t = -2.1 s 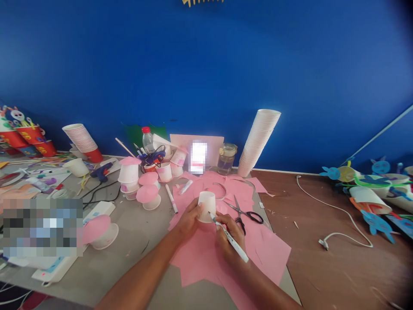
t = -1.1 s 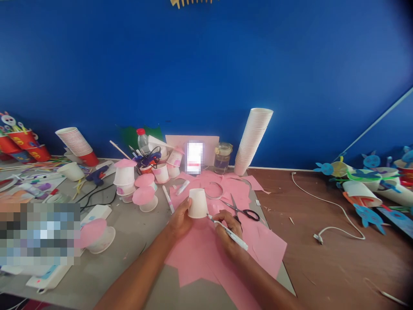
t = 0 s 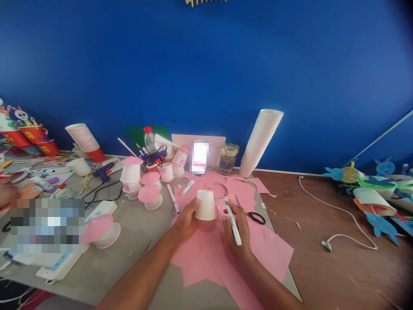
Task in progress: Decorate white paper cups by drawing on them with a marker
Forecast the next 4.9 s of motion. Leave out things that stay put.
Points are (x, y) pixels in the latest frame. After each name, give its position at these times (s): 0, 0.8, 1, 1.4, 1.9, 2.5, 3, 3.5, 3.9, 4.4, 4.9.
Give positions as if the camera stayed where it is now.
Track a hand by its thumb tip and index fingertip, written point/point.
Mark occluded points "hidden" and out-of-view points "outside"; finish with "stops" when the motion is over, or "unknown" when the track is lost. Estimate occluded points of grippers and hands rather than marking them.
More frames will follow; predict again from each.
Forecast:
white paper cup: (206, 205) (214, 241) (212, 227) (217, 220) (217, 223) (214, 238) stops
white marker with teal band: (233, 223) (231, 215) (234, 214) (232, 216) (234, 216) (244, 214) (232, 216) (230, 218) (232, 216) (234, 219) (238, 212)
pale yellow marker cap: hidden (198, 202) (198, 202) (198, 202) (199, 202) (197, 199) (200, 202) (206, 206) (207, 208) (209, 211) (217, 197)
left hand: (199, 198)/(206, 198) (211, 238)/(225, 228) (210, 225)/(219, 216) (215, 225)/(220, 209) (196, 207)/(203, 203) (199, 200)/(202, 200) (199, 196)/(203, 201) (202, 200)/(206, 204) (205, 204)/(207, 207) (204, 209)/(208, 213) (195, 197)/(198, 199)
right hand: (226, 217)/(226, 204) (228, 211)/(227, 203) (231, 212)/(231, 201) (222, 218)/(228, 202) (222, 217)/(227, 202) (236, 212)/(235, 200) (228, 211)/(224, 211) (224, 213)/(222, 214) (228, 212)/(225, 213) (230, 213)/(226, 217) (231, 209)/(227, 205)

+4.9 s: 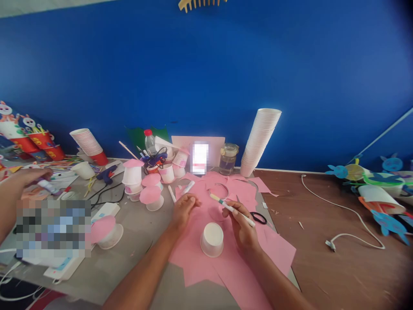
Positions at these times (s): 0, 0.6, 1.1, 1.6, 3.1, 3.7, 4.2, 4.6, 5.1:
white paper cup: (212, 239) (212, 239) (212, 239) (212, 239) (213, 238) (219, 227) (209, 206) stops
white marker with teal band: (235, 212) (222, 183) stops
pale yellow marker cap: (215, 197) (236, 187) stops
white marker with purple band: (172, 195) (170, 190) (195, 191) (224, 211) (229, 211) (235, 210) (250, 206) (243, 229) (231, 244)
left hand: (194, 197)/(197, 200) (181, 202)/(181, 193) (192, 196)/(191, 188) (210, 214)/(212, 205) (200, 203)/(200, 203) (215, 235)/(218, 217) (205, 212)/(209, 203) (202, 209)/(207, 200) (206, 211)/(207, 201)
right hand: (230, 209)/(226, 205) (225, 211)/(223, 199) (230, 208)/(227, 202) (226, 206)/(222, 203) (212, 244)/(216, 216) (221, 219)/(227, 208) (251, 208)/(246, 197) (238, 221)/(231, 217) (220, 229)/(214, 229)

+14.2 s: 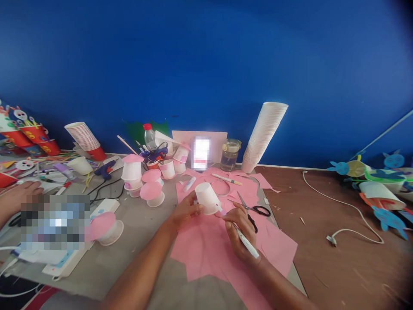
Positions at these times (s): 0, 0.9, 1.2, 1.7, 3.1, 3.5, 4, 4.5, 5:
white marker with purple band: (242, 238) (240, 240) (240, 242) (238, 237) (233, 237) (236, 240) (232, 236) (232, 238) (234, 241)
right hand: (229, 222)/(224, 223) (228, 226)/(222, 227) (226, 226)/(220, 226) (228, 223)/(222, 225) (222, 222)/(216, 224) stops

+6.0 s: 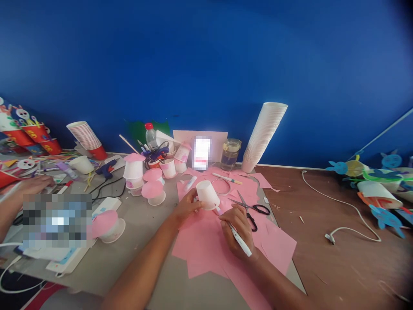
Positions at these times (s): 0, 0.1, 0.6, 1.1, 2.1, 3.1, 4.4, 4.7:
white marker with purple band: (236, 235) (237, 235) (237, 227) (236, 227) (241, 219) (231, 224) (234, 222) (240, 230)
left hand: (207, 201)/(206, 190) (206, 201)/(206, 190) (204, 200)/(204, 191) (204, 200)/(204, 191) (203, 201)/(207, 196) (214, 210)/(197, 179) (212, 209)/(202, 190) (212, 210)/(204, 191)
right hand: (226, 220)/(218, 221) (226, 219)/(220, 219) (228, 214)/(226, 209) (227, 214)/(227, 206) (230, 212)/(231, 201) (223, 218)/(220, 206) (225, 218)/(224, 204) (232, 226)/(224, 210)

